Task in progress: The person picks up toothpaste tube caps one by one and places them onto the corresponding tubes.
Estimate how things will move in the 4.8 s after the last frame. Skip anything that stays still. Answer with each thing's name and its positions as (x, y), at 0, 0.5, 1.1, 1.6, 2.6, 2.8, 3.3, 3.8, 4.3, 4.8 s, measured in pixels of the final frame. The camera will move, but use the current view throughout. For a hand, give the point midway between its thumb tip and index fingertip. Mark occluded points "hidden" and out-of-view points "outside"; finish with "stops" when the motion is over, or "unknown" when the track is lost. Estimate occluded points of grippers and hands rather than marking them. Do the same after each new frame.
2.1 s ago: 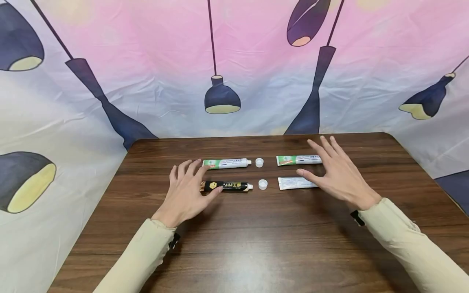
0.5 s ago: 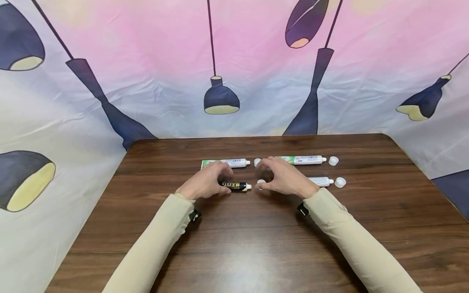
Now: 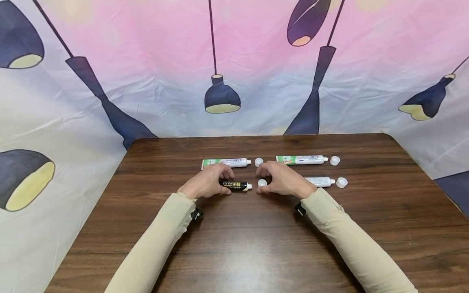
black toothpaste tube: (226, 186) (226, 186) (226, 185) (226, 180) (226, 175) stops
white toothpaste cap: (262, 184) (262, 183) (264, 181) (263, 180) (259, 175) stops
left hand: (226, 186) (227, 188) (228, 186) (228, 181) (228, 176) stops

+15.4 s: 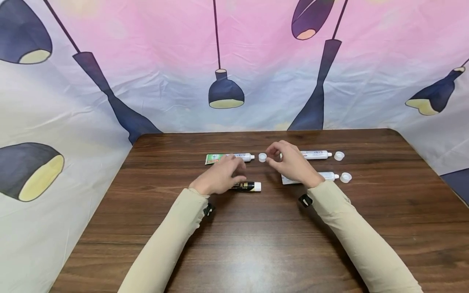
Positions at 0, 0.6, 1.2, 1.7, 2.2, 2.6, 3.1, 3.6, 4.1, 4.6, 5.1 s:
green and white toothpaste tube: (231, 157) (231, 157) (230, 159) (229, 157) (231, 161) (232, 165) stops
left hand: (239, 175) (234, 159) (233, 160) (231, 157) (233, 161) (236, 164) stops
right hand: (261, 157) (256, 156) (255, 160) (256, 156) (257, 158) (255, 160) (251, 164) stops

